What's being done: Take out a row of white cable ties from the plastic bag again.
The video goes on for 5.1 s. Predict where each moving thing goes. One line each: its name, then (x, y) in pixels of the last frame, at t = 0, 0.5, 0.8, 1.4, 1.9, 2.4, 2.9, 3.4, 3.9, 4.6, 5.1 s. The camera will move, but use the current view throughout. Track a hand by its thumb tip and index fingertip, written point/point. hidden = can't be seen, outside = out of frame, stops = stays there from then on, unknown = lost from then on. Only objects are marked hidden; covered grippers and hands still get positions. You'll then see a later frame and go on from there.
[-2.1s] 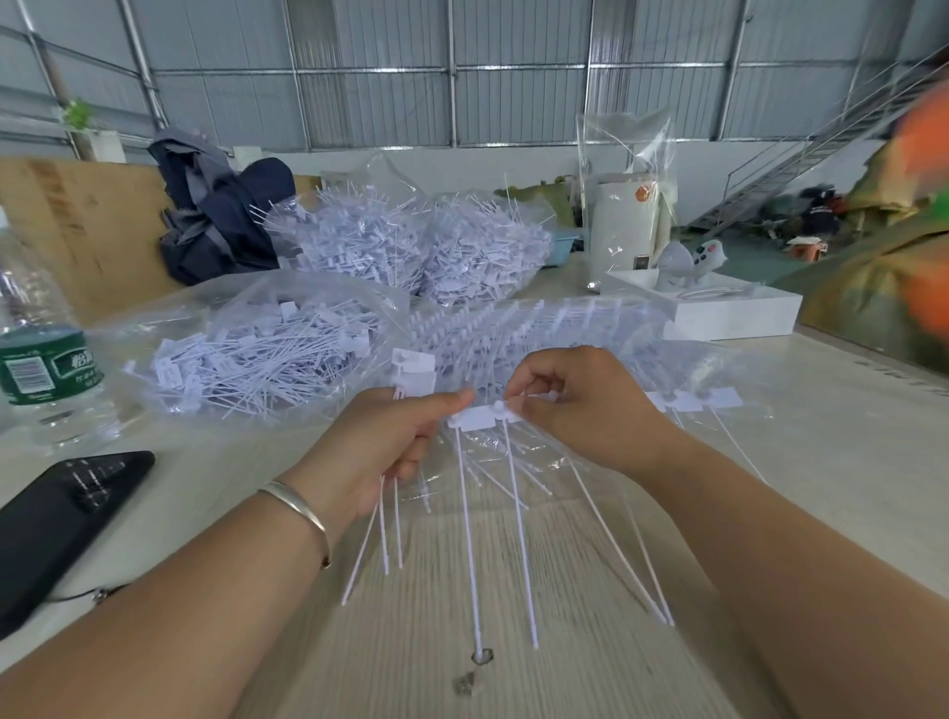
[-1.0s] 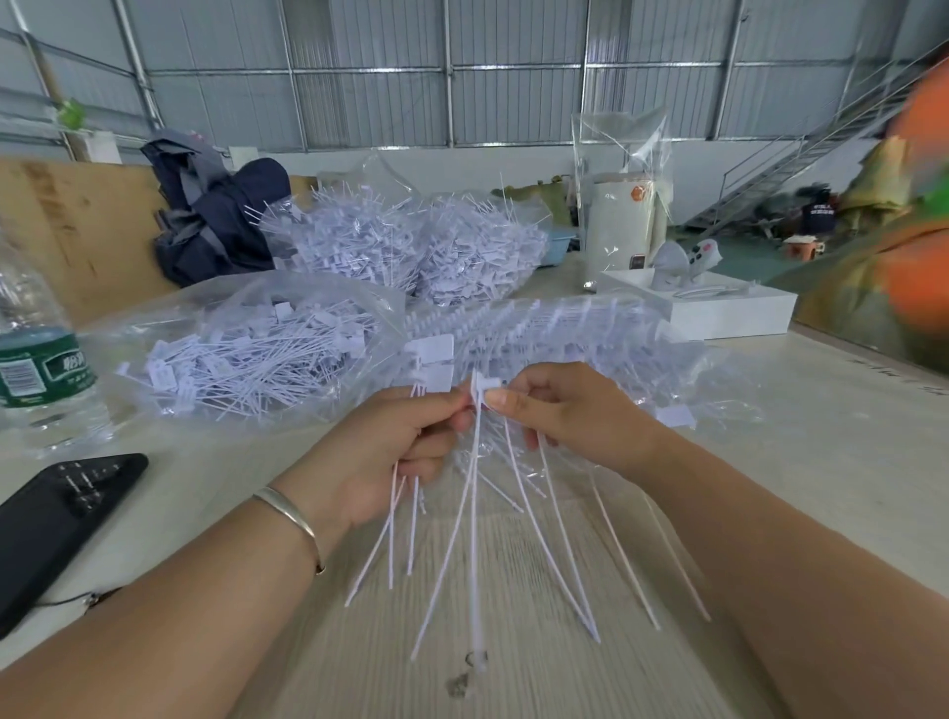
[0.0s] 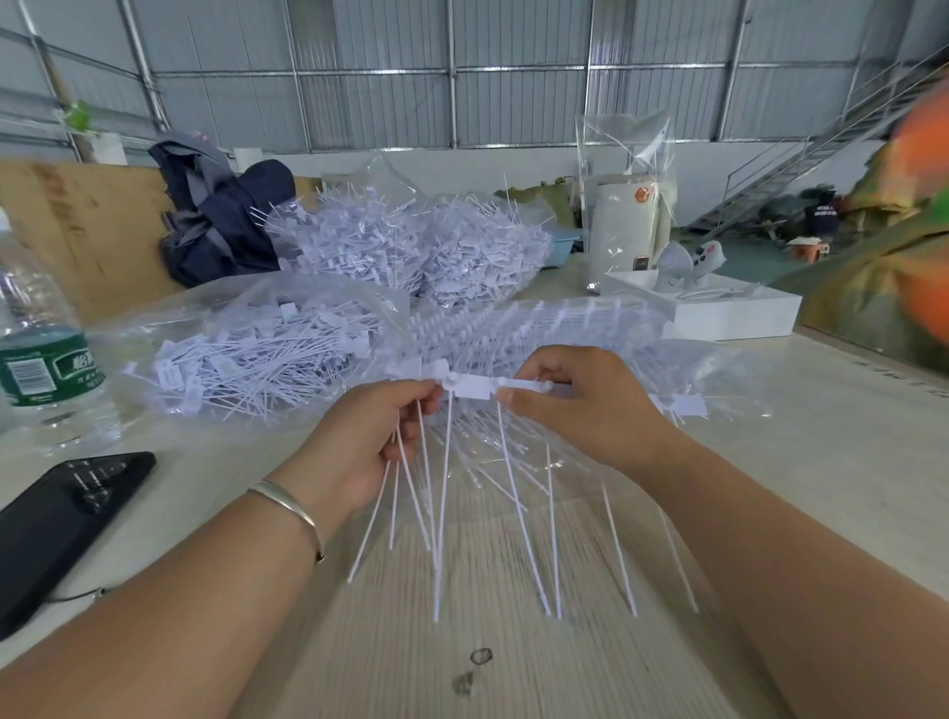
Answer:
row of white cable ties: (501, 388) (518, 402) (520, 391) (518, 393) (516, 392) (513, 404) (509, 388) (513, 391) (520, 397) (520, 381) (517, 379)
bunch of white cable ties: (409, 437) (401, 414) (403, 420) (401, 420) (406, 419) (436, 442) (417, 436) (416, 429) (419, 429) (399, 428) (405, 430)
left hand: (433, 386)/(439, 397) (470, 389)/(449, 385) (471, 394)/(457, 406) (459, 395)/(450, 408) (453, 397)/(452, 402) (479, 421)/(494, 413) (453, 400)/(471, 407) (450, 400)/(454, 400) (488, 398)/(465, 402) (452, 390)/(448, 402) (450, 393)/(449, 407)
right hand: (497, 388)/(517, 397) (518, 396)/(529, 405) (514, 387)/(522, 392) (507, 375)/(568, 369) (500, 380)/(550, 389) (488, 398)/(512, 405) (509, 396)/(522, 392) (535, 380)/(532, 387) (529, 379)/(533, 387) (511, 368)/(522, 360) (510, 371)/(527, 374)

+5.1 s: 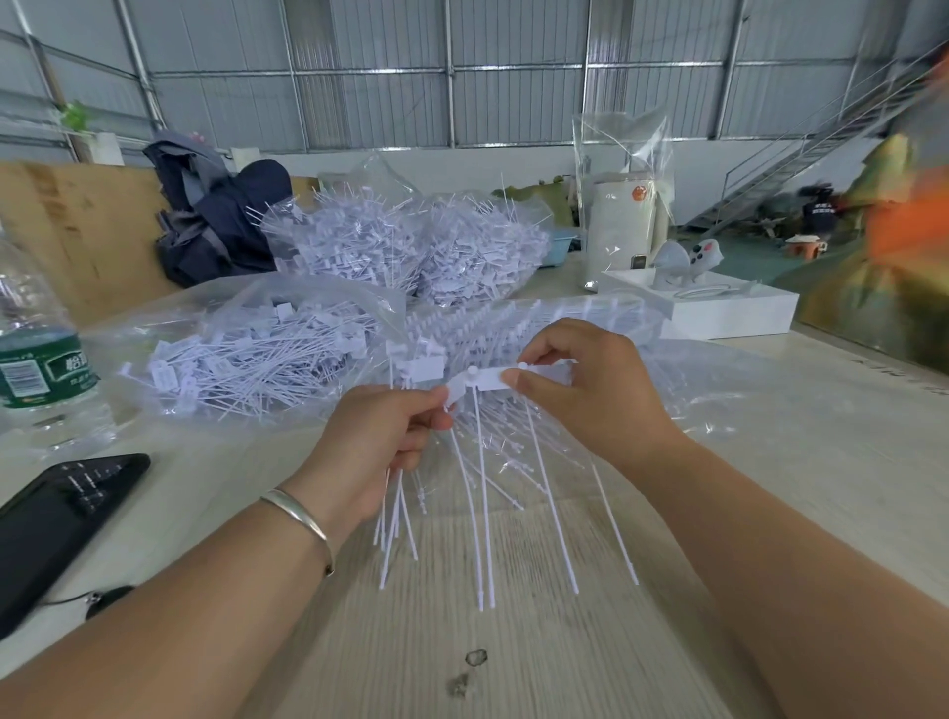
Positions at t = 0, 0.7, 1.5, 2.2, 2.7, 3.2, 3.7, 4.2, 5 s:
row of white cable ties: (513, 378) (501, 396) (516, 404) (509, 377) (511, 380) (493, 375) (501, 400) (508, 398) (501, 392)
bunch of white cable ties: (400, 430) (408, 426) (409, 428) (387, 423) (411, 425) (420, 418) (394, 420) (389, 418) (396, 429)
left hand: (446, 393)/(445, 407) (434, 367)/(444, 385) (480, 396)/(458, 415) (438, 389)/(436, 401) (456, 392)/(459, 407) (468, 366)/(472, 389) (455, 405)/(428, 405) (450, 396)/(430, 395) (465, 401)/(456, 415)
right hand: (505, 371)/(522, 373) (496, 396)/(498, 384) (488, 396)/(489, 394) (505, 362)/(522, 356) (507, 365)/(553, 388) (488, 362)/(534, 394) (484, 391)/(524, 403) (492, 401)/(531, 396) (516, 367)/(501, 370)

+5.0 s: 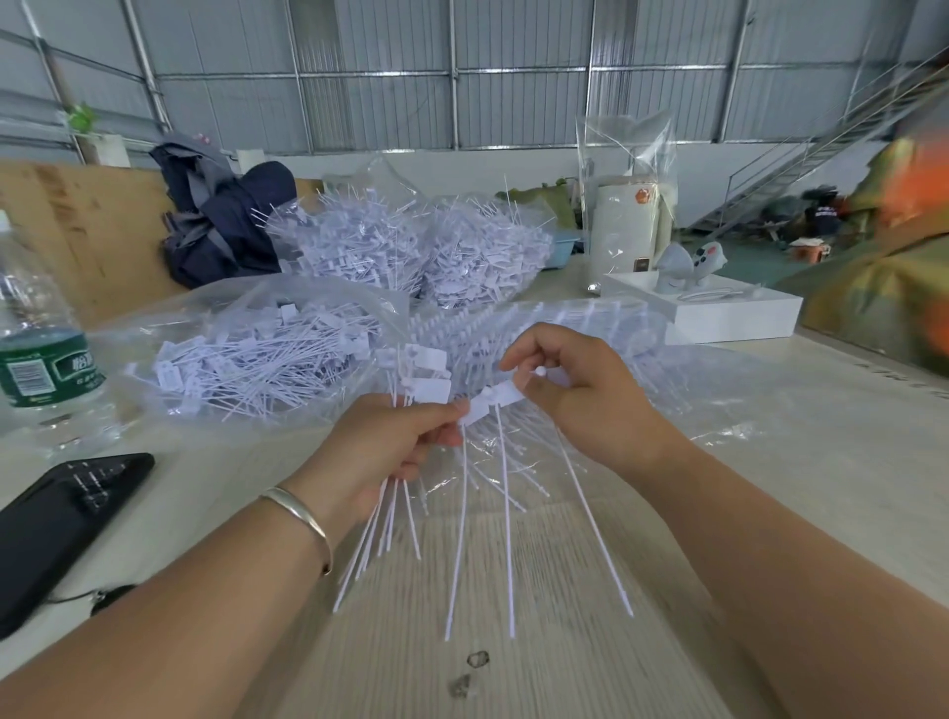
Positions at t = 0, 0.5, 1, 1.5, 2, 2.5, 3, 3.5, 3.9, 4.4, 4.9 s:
row of white cable ties: (504, 394) (500, 383) (492, 377) (533, 401) (506, 398) (500, 388) (504, 398) (496, 388) (497, 414) (512, 429) (486, 372)
bunch of white cable ties: (399, 430) (408, 423) (406, 426) (392, 431) (413, 433) (402, 431) (422, 429) (418, 436) (411, 423) (409, 402) (424, 412)
left hand: (468, 403)/(458, 416) (476, 396)/(475, 413) (460, 379)/(457, 394) (475, 427)/(447, 413) (488, 382)/(466, 410) (471, 394)/(463, 414) (489, 399)/(490, 426) (473, 393)/(469, 413) (475, 407)/(462, 429) (454, 430)/(437, 437) (461, 372)/(479, 402)
right hand: (519, 369)/(504, 373) (503, 369)/(518, 382) (520, 351)/(518, 366) (535, 369)/(523, 384) (526, 387)/(497, 377) (521, 372)/(512, 361) (506, 412)/(504, 395) (511, 388)/(501, 376) (515, 409)/(500, 407) (519, 423)/(499, 419) (500, 379)/(503, 370)

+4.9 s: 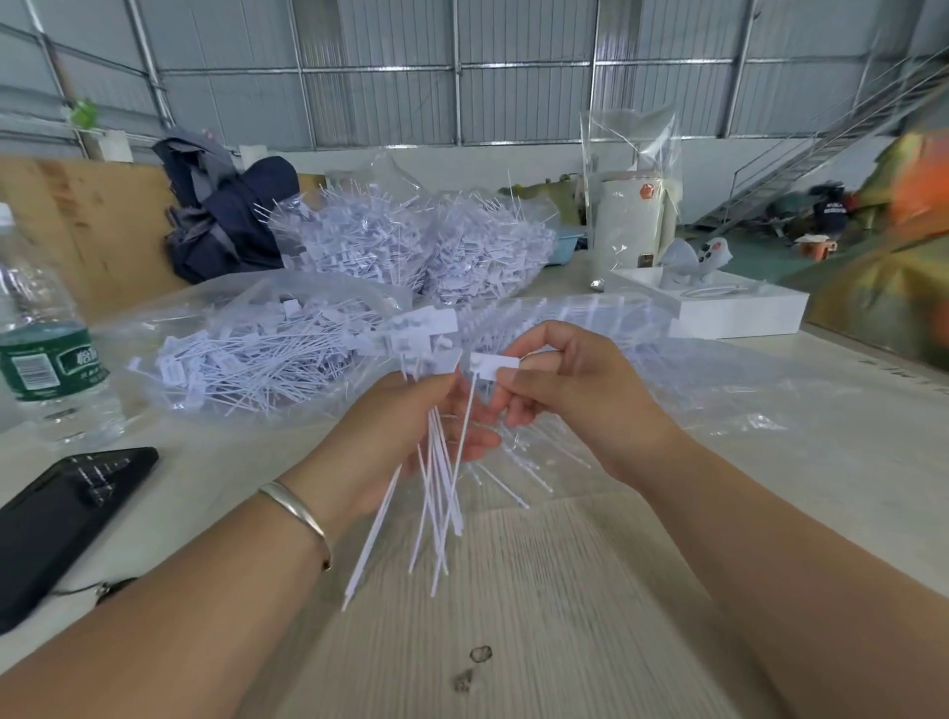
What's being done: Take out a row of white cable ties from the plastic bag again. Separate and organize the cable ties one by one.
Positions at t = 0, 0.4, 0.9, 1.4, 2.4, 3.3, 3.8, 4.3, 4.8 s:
bunch of white cable ties: (427, 408) (409, 394) (412, 381) (368, 336) hidden hidden hidden hidden hidden
clear plastic bag of cable tie rows: (555, 347) (555, 347) (555, 347) (555, 347) (555, 347) (539, 362) (543, 350) (536, 346) (533, 344)
left hand: (464, 367)/(482, 398) (452, 321)/(422, 377) (427, 316)/(436, 372) (275, 311)/(318, 352) (256, 370)/(282, 381) (497, 489)/(490, 380) (405, 347)/(401, 383) (392, 334)/(410, 360) (444, 375)/(461, 352)
right hand: (504, 374)/(506, 365) (468, 391)/(473, 372) (426, 449)/(418, 471) (395, 355)/(420, 392) (300, 300)/(294, 298) (563, 364)/(535, 386) (552, 396)/(531, 398) (520, 419)/(514, 420) (507, 391)/(517, 405)

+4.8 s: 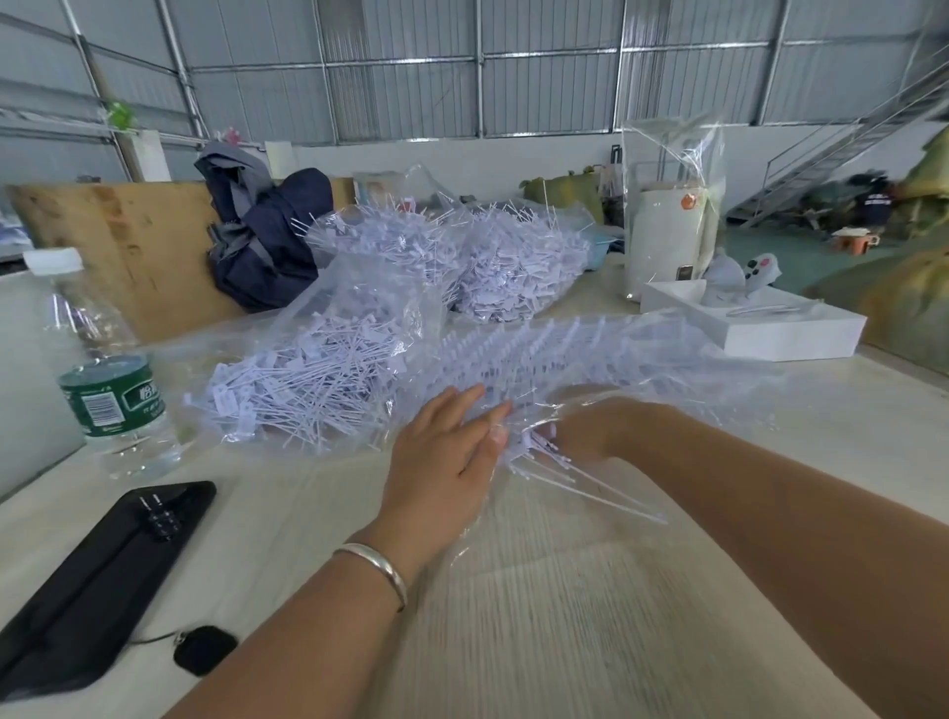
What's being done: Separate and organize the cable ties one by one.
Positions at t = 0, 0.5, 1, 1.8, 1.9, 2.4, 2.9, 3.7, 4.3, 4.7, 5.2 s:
clear plastic bag of cable tie rows: (578, 374) (587, 381) (595, 394) (676, 415) (676, 415) (654, 419) (632, 410) (645, 424) (638, 431) stops
row of white cable ties: hidden (605, 485) (663, 502) (623, 432) (628, 432) (643, 484) (646, 536) (624, 513) (535, 480) (608, 382) (669, 372)
left hand: (498, 420)/(513, 392) (505, 455)/(512, 423) (499, 457)/(496, 415) (506, 427)/(565, 426) (524, 449)/(589, 426) (511, 478)/(503, 512) (580, 549)/(484, 557) (500, 467)/(463, 465) (377, 483)/(307, 477) (347, 476)/(417, 439) (451, 469)/(464, 456)
right hand: (556, 428)/(569, 447) (587, 496)/(591, 473) (639, 494)/(675, 496) (600, 430)/(635, 450) (617, 407)/(652, 437) (665, 406)/(696, 507) (626, 445)/(640, 488) (714, 388)/(717, 463) (685, 487)/(639, 468) (739, 560)/(740, 570) (738, 379)/(716, 341)

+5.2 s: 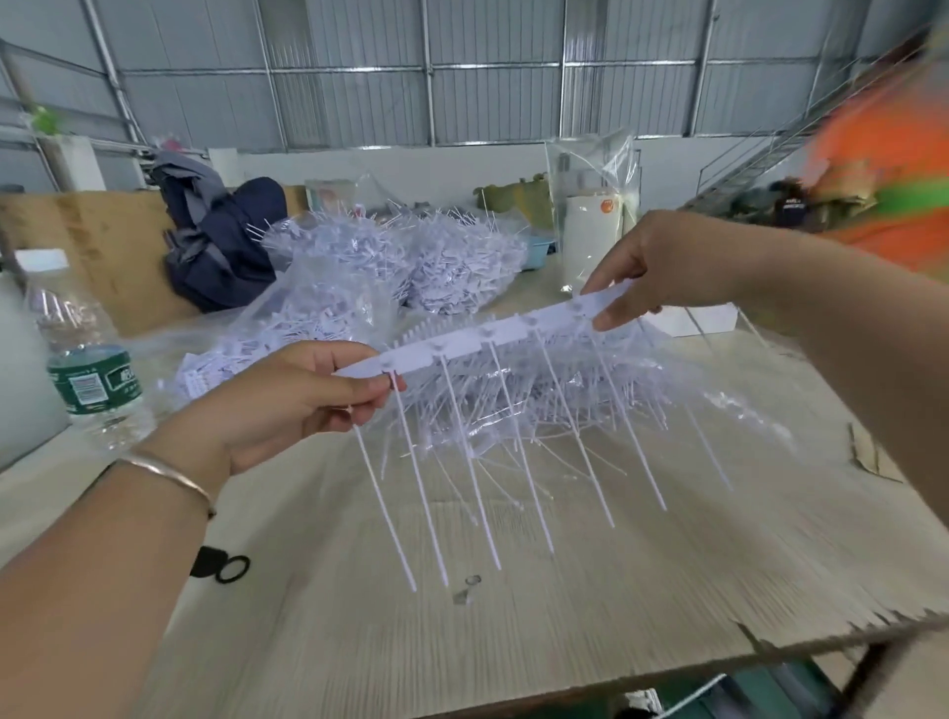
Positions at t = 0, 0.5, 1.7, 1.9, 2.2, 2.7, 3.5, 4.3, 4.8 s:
row of white cable ties: (541, 322) (547, 383) (568, 388) (570, 385) (574, 401) stops
left hand: (391, 396)/(402, 391) (449, 406)/(459, 402) (440, 382)/(444, 411) (436, 377)/(429, 407) (434, 388)/(441, 418) (447, 392)/(465, 406) (457, 404)/(446, 403) (453, 391)/(443, 399) (461, 398)/(444, 418)
right hand: (588, 326)/(578, 302) (496, 374)/(486, 383) (500, 386)/(493, 385) (498, 384)/(492, 381) (495, 395)/(486, 395) (484, 404)/(481, 405) (500, 394)/(494, 396) (501, 382)/(504, 395) (488, 387)/(488, 396)

